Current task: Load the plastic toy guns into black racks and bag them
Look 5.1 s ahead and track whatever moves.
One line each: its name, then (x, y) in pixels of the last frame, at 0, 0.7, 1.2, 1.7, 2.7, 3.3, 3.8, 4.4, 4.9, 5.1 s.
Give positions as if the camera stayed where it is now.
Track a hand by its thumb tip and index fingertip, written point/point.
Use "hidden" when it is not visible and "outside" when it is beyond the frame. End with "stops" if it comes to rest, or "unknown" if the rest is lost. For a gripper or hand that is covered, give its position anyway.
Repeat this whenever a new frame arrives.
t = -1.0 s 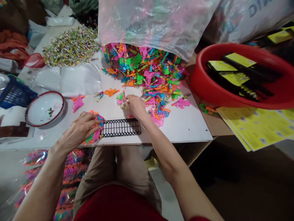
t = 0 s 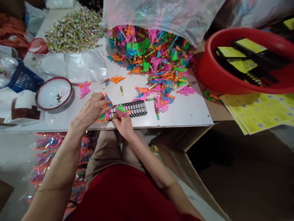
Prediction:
green and pink toy gun: (119, 110) (114, 113) (109, 114) (110, 113) hidden hidden hidden hidden hidden hidden
left hand: (112, 108)/(110, 104) (111, 107)/(111, 103) (109, 107)/(112, 103) (114, 99)/(113, 91) (109, 96)/(104, 89) (92, 111)/(95, 94) (107, 119)/(108, 109) (113, 121)/(106, 107) (112, 119)/(113, 116) (114, 119)/(113, 115)

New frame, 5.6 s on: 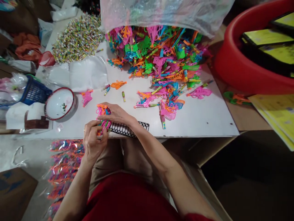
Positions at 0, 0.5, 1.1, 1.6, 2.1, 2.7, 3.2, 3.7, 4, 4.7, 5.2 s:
black plastic rack with toy guns: (123, 128) (120, 129) (114, 133) (114, 131) (118, 128) (119, 128) (118, 127) (120, 125) (118, 127) (122, 122) (122, 121)
blue and pink toy gun: hidden hidden hidden hidden (142, 105) (136, 106) (125, 107) (106, 124) hidden hidden hidden
pink toy gun: hidden hidden hidden hidden hidden hidden (144, 102) (144, 102) (144, 102) (126, 121) (130, 120)
left hand: (105, 127)/(104, 129) (103, 129)/(101, 127) (97, 131)/(94, 128) unknown
right hand: (99, 116)/(98, 107) (106, 124)/(103, 113) (105, 126)/(103, 114) (107, 126)/(104, 115) (152, 90)/(152, 89) (142, 112)/(140, 111) (121, 118)/(118, 114) (111, 120)/(109, 120) (124, 112)/(122, 107) (119, 127)/(121, 127) (119, 129)/(125, 132)

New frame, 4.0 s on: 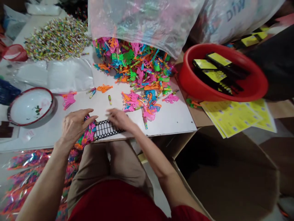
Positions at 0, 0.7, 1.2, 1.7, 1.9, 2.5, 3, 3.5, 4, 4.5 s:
black plastic rack with toy guns: (104, 129) (108, 124) (107, 124) (109, 123) (109, 122) (108, 124) (108, 125) (105, 125) (109, 128) (106, 129)
pink toy gun: (129, 104) (111, 124) (116, 122) (105, 133) (102, 138) (92, 135) (93, 131) (93, 132) hidden hidden
orange toy gun: hidden (127, 98) (127, 98) (127, 98) (127, 98) (127, 98) (130, 96) (101, 121) (96, 126) hidden
right hand: (110, 115)/(107, 110) (104, 130)/(106, 129) (104, 131)/(110, 134) (102, 136)/(102, 136) (103, 137)/(102, 137) (103, 137)/(100, 136) (137, 96)/(134, 93) (101, 121)/(96, 121) (99, 123)/(97, 122) (139, 109)/(136, 109)

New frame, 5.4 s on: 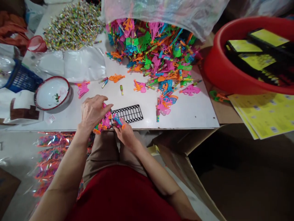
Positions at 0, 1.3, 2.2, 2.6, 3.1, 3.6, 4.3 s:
black plastic rack with toy guns: (120, 116) (117, 117) (113, 119) (120, 120) (117, 118) (122, 116) (124, 113)
blue and pink toy gun with candy tube: (118, 121) (106, 115) hidden hidden hidden hidden hidden
pink and orange toy gun: (163, 107) (163, 107) (163, 107) (163, 105) (132, 105) (128, 110) (110, 116)
left hand: (112, 103)/(108, 99) (92, 107)/(96, 102) (97, 133)/(96, 122) (115, 102)/(112, 102) (111, 99)/(111, 98) (109, 98)/(111, 93) (117, 104)/(114, 96)
right hand: (115, 127)/(114, 125) (116, 130)/(112, 120) (136, 122)/(137, 115) (161, 114)/(163, 115) (121, 114)/(123, 113) (118, 111)/(115, 110) (113, 108)/(112, 110)

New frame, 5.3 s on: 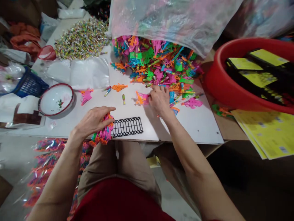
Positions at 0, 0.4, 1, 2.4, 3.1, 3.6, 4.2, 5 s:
black plastic rack with toy guns: (119, 128) (116, 129) (119, 128) (121, 127) (120, 129) (120, 131) (117, 132) (114, 132)
orange and pink toy gun: (142, 98) (140, 120) (119, 134) (109, 131) hidden hidden hidden hidden
orange toy gun: hidden hidden hidden hidden hidden (150, 102) (125, 109) (111, 111)
left hand: (115, 120)/(115, 109) (114, 120)/(112, 110) (115, 119)/(112, 111) (115, 115)/(113, 110) (116, 116)/(115, 111) (113, 126)/(114, 126) (117, 114)/(118, 111) (110, 110)/(113, 109)
right hand: (150, 96)/(149, 95) (127, 132)/(128, 130) (119, 139)/(116, 136) (114, 140)/(112, 126) (157, 93)/(154, 91) (146, 114)/(144, 113) (127, 118)/(127, 115) (116, 124)/(116, 119)

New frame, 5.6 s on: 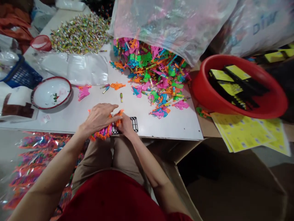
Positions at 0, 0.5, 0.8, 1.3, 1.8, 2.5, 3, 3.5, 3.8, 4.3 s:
black plastic rack with toy guns: (115, 126) (117, 128) (118, 125) (116, 121) (116, 120) (118, 118) (117, 120) (117, 122) stops
orange toy gun: (117, 117) (112, 126) (112, 123) (111, 119) (111, 121) hidden hidden hidden hidden hidden
pink toy gun: hidden hidden hidden (123, 121) (113, 125) (113, 122) (112, 122) (111, 124) stops
left hand: (121, 117)/(118, 108) (119, 116)/(118, 109) (118, 114)/(116, 108) (116, 108)/(111, 109) (116, 106)/(111, 108) (116, 106)/(110, 109) (116, 107)/(111, 109) (117, 109)/(112, 111) stops
right hand: (117, 121)/(115, 120) (121, 115)/(120, 115) (151, 89)/(151, 88) (117, 128)/(116, 127) (119, 130)/(114, 129) (115, 130)/(112, 127) (112, 130)/(113, 129) (114, 132)/(112, 123) (113, 134)/(109, 128) (111, 136)/(107, 133)

